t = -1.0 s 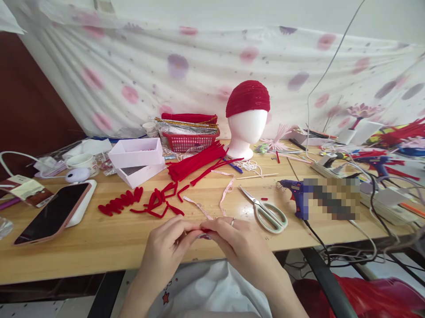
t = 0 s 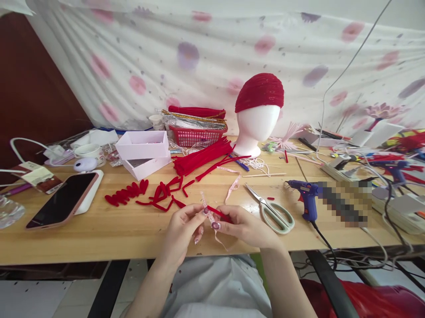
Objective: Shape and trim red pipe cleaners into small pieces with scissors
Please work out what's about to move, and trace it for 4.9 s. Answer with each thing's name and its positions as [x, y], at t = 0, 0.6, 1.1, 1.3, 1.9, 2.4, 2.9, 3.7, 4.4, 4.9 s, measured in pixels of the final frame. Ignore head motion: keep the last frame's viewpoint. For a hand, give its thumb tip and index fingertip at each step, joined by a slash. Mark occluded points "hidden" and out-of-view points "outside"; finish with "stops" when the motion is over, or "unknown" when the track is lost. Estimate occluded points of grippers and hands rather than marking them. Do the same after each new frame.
short red pipe cleaner: [219, 213] [242, 216] [262, 213] [264, 207] [211, 215] [208, 216] [206, 215] [203, 214] [212, 200] [217, 196]
pink measuring tape: [224, 244] [233, 228] [244, 216] [245, 207] [252, 201] [251, 201] [250, 202] [246, 202] [228, 228] [221, 204]
left hand: [213, 210]/[207, 211] [190, 197]/[184, 199] [181, 195]/[174, 198] [176, 193]/[169, 197] [200, 207]/[199, 207] [207, 216]/[210, 210] [211, 216]/[209, 211] [207, 213]/[206, 210] [204, 182]/[202, 181] [207, 178]/[203, 179]
right hand: [212, 223]/[213, 228] [227, 224]/[231, 231] [246, 214]/[250, 224] [249, 206]/[253, 214] [214, 221]/[208, 231] [215, 222]/[205, 229] [213, 221]/[205, 231] [210, 221]/[209, 236] [216, 201]/[218, 222] [224, 197]/[220, 205]

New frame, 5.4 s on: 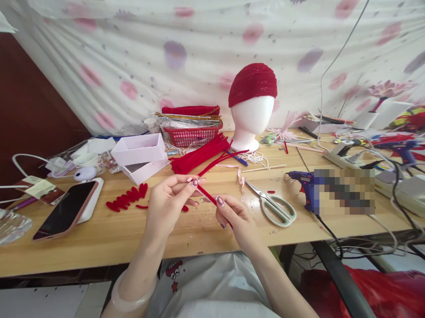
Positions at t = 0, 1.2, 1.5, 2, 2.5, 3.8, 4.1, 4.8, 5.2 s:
short red pipe cleaner: [213, 201] [211, 202] [213, 203] [212, 201] [213, 201] [214, 202] [214, 202] [234, 186] [236, 196]
pink measuring tape: [216, 207] [213, 207] [212, 209] [212, 208] [213, 208] [214, 208] [214, 208] [227, 198] [240, 233]
left hand: [201, 180]/[198, 180] [203, 185]/[200, 185] [206, 189]/[197, 169] [204, 185]/[198, 170] [205, 184]/[200, 171] [204, 183]/[199, 173] [203, 184]/[199, 174] [211, 201]/[217, 182] [209, 178]/[212, 183]
right hand: [217, 199]/[209, 206] [215, 204]/[206, 210] [216, 204]/[207, 210] [215, 204]/[209, 211] [215, 204]/[209, 212] [217, 204]/[208, 211] [217, 204]/[208, 212] [237, 192]/[229, 199] [248, 195]/[237, 192]

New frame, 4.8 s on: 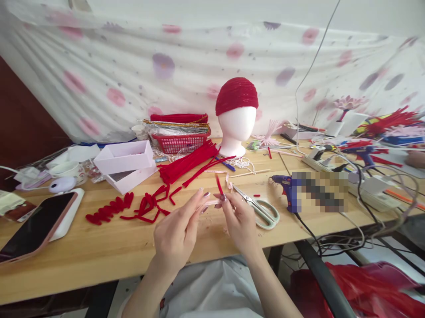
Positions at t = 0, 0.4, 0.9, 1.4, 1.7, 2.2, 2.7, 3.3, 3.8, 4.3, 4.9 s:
short red pipe cleaner: [221, 192] [222, 201] [209, 216] [199, 214] [197, 217] [194, 220] [188, 224] [192, 219] [193, 221] [195, 215] [191, 221]
pink measuring tape: [213, 203] [226, 238] [227, 228] stops
left hand: [197, 208]/[202, 189] [196, 185]/[200, 189] [216, 214]/[208, 215] [196, 205]/[191, 210] [192, 206]/[199, 208] [190, 204]/[198, 210] [187, 205]/[188, 211] [182, 202]/[190, 208] [187, 208]/[187, 213] [197, 211]/[201, 215] [184, 208]/[191, 201]
right hand: [224, 197]/[216, 205] [234, 199]/[224, 197] [218, 213]/[206, 207] [200, 223]/[191, 233] [199, 224]/[197, 240] [196, 229]/[196, 248] [191, 236]/[189, 248] [195, 231]/[184, 229] [196, 229]/[192, 248] [198, 228]/[197, 249] [194, 235]/[198, 257]

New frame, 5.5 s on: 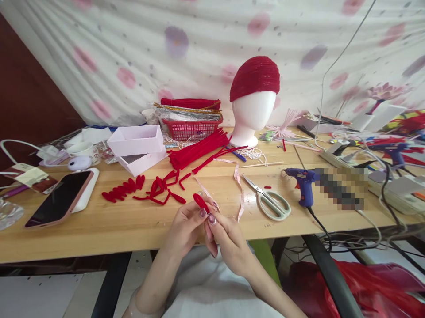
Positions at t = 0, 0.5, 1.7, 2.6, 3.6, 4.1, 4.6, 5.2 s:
short red pipe cleaner: [203, 204] [203, 202] [218, 222] [224, 219] [226, 207] [218, 215] [219, 210] [227, 209]
left hand: [208, 210]/[211, 211] [207, 204]/[212, 206] [212, 220]/[208, 234] [216, 218]/[215, 222] [220, 211]/[217, 220] [226, 211]/[221, 224] [230, 209]/[224, 222] [229, 210]/[224, 222]
right hand: [208, 216]/[211, 241] [214, 212]/[211, 232] [221, 222]/[229, 237] [221, 211]/[227, 221] [223, 203]/[235, 215] [230, 207]/[236, 222] [232, 200]/[237, 218] [230, 202]/[235, 219]

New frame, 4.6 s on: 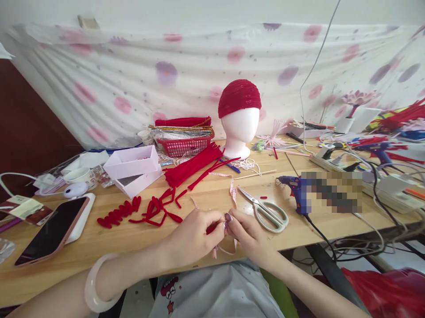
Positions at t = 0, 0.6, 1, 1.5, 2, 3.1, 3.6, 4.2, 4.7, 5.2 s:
short red pipe cleaner: [214, 227] [221, 226] [208, 236] [220, 231] [218, 236] [216, 227] [216, 223] [224, 233] [219, 234] [218, 238]
left hand: [224, 225]/[219, 240] [222, 226]/[218, 240] [221, 236]/[216, 250] [224, 233]/[220, 246] [223, 242]/[218, 255] [231, 232]/[215, 235] [231, 224]/[215, 233] [234, 217]/[221, 237] [216, 210]/[209, 232] [216, 211]/[206, 233]
right hand: [226, 216]/[232, 234] [223, 218]/[230, 236] [225, 226]/[232, 246] [227, 225]/[232, 245] [228, 238]/[227, 252] [218, 252]/[235, 253] [224, 241]/[231, 245] [226, 250]/[238, 255] [228, 242]/[233, 256] [223, 251]/[230, 257]

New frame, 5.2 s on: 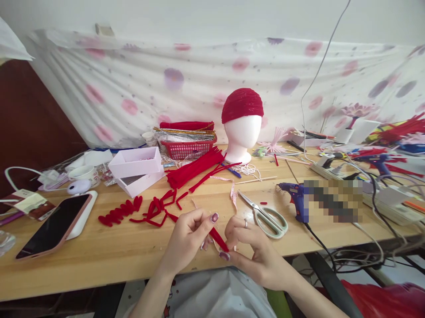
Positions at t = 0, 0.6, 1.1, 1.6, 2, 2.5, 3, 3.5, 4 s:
short red pipe cleaner: [219, 239] [224, 244] [224, 241] [223, 244] [221, 240] [219, 237] [219, 235] [221, 230] [222, 236]
left hand: [218, 213]/[207, 235] [210, 210]/[211, 224] [215, 221]/[217, 232] [217, 219]/[215, 232] [220, 226]/[217, 240] [223, 230]/[216, 241] [225, 232]/[219, 243] [229, 231]/[225, 239] [222, 222]/[216, 231]
right hand: [223, 253]/[231, 259] [228, 274]/[241, 275] [227, 267]/[238, 266] [223, 267]/[236, 272] [221, 261]/[229, 265] [222, 256]/[232, 260] [222, 252]/[231, 258] [223, 252]/[233, 254] [223, 250]/[233, 257]

